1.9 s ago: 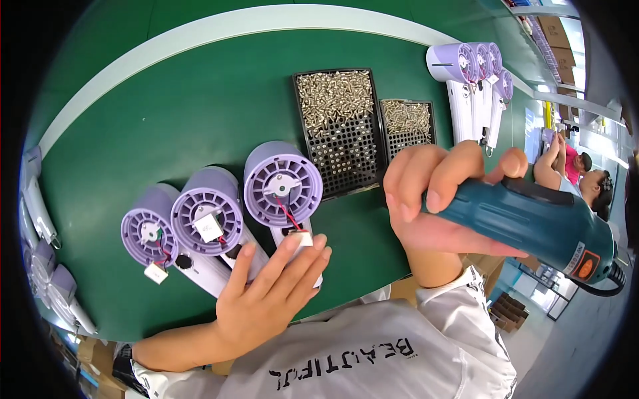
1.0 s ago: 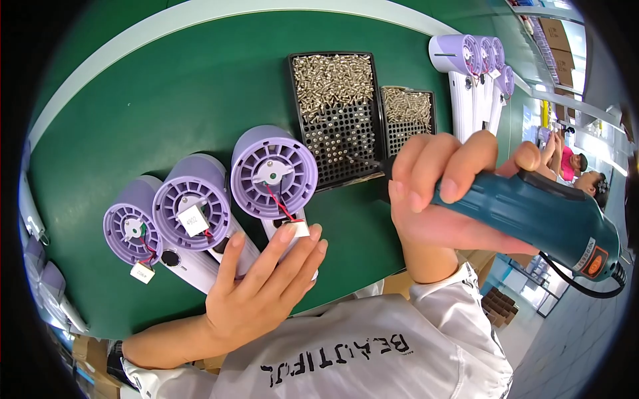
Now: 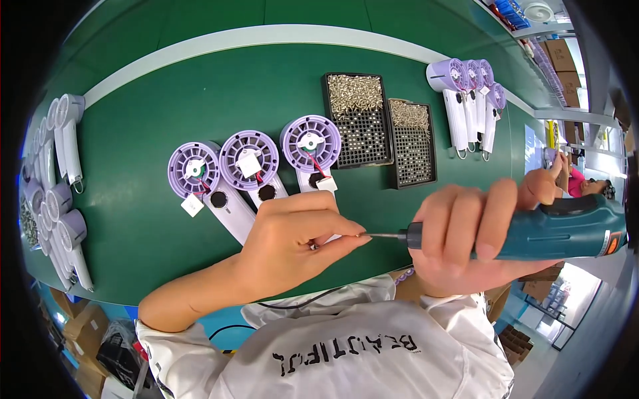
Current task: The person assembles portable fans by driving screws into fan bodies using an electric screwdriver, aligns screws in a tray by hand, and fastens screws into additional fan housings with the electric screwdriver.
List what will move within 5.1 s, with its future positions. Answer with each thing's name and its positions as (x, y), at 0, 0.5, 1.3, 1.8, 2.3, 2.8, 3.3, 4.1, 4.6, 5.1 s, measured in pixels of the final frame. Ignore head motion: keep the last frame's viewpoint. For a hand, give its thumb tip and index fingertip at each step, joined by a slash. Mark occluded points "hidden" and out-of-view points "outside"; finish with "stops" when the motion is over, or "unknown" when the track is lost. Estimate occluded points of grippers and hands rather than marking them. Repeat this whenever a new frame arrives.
teal electric screwdriver: (524, 234) (522, 231) (487, 179) (468, 181) (420, 153) (503, 173) (493, 171) (474, 147) (499, 174) (516, 167)
left hand: (356, 240)/(356, 233) (357, 240)/(358, 232) (340, 230)/(343, 208) (340, 236)/(341, 213) (331, 292)/(337, 280) (252, 279)/(242, 268) (258, 302)/(253, 290) (253, 251)/(247, 242) (291, 328)/(295, 300) (316, 257)/(328, 220)
right hand: (569, 242)/(550, 185) (570, 241)/(549, 178) (513, 245)/(463, 111) (477, 224)/(421, 141) (443, 205)/(383, 109) (518, 198)/(498, 144) (506, 194)/(482, 140) (487, 169)/(453, 123) (510, 198)/(491, 135) (535, 204)/(514, 127)

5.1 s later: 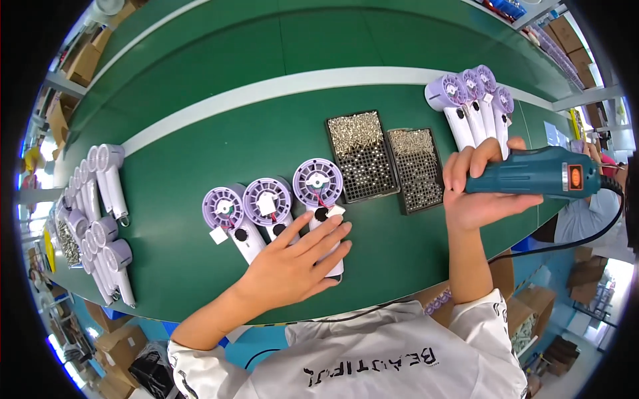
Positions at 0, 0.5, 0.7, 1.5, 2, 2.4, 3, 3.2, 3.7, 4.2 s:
teal electric screwdriver: (519, 175) (502, 188) (492, 198) (521, 208) (515, 193) (519, 187) (517, 180) (523, 183) (517, 183) (512, 186)
left hand: (336, 281)/(344, 248) (347, 295)/(356, 265) (349, 296)/(359, 267) (322, 272)/(322, 258) (328, 258)/(315, 232) unknown
right hand: (545, 210)/(510, 132) (543, 227)/(509, 138) (537, 236)/(502, 147) (540, 247)/(524, 159) (532, 236)/(510, 149) (533, 230)/(510, 143) (536, 221)/(513, 141) (555, 212)/(530, 146) (537, 216)/(508, 145) (531, 226)/(503, 144)

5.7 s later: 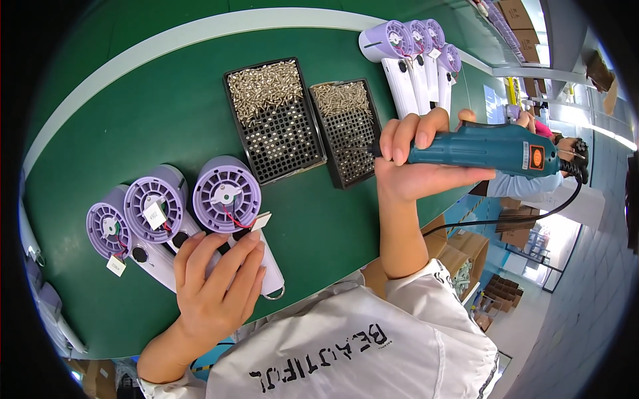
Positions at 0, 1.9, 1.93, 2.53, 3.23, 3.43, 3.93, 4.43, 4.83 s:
teal electric screwdriver: (474, 149) (390, 147) (392, 163) (522, 220) (456, 158) (457, 168) (455, 160) (457, 168) (488, 219)
purple handheld fan body: (241, 228) (243, 218) (243, 218) (255, 222) (251, 228) (252, 227) stops
left hand: (251, 270)/(251, 248) (267, 275)/(267, 256) (266, 277)/(267, 258) (260, 275)/(280, 262) (265, 277)/(276, 268) (266, 275)/(274, 267) (265, 276)/(275, 266) stops
right hand: (494, 186)/(469, 110) (456, 246)/(266, 40) (452, 254)/(257, 47) (537, 264)/(548, 106) (491, 215)/(442, 96) (488, 221)/(441, 99) (492, 208)/(441, 79) (485, 214)/(433, 92) (544, 279)/(550, 141)

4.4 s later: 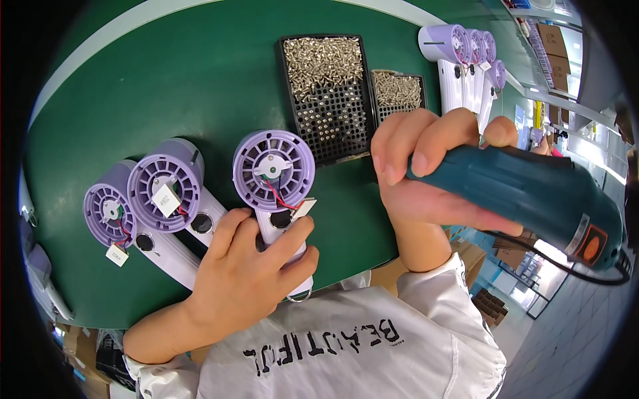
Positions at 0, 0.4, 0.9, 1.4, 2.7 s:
teal electric screwdriver: (511, 194) (544, 251) (496, 325) (436, 371) (538, 248)
purple handheld fan body: (280, 210) (285, 205) (295, 197) (305, 194) (294, 191)
left hand: (283, 261)/(296, 254) (279, 259)/(299, 251) (286, 255)/(301, 249) (299, 256)/(304, 247) (277, 254)/(310, 239)
right hand: (520, 239)/(515, 119) (565, 308)/(610, 208) (510, 353)/(565, 309) outside (545, 278)/(552, 202)

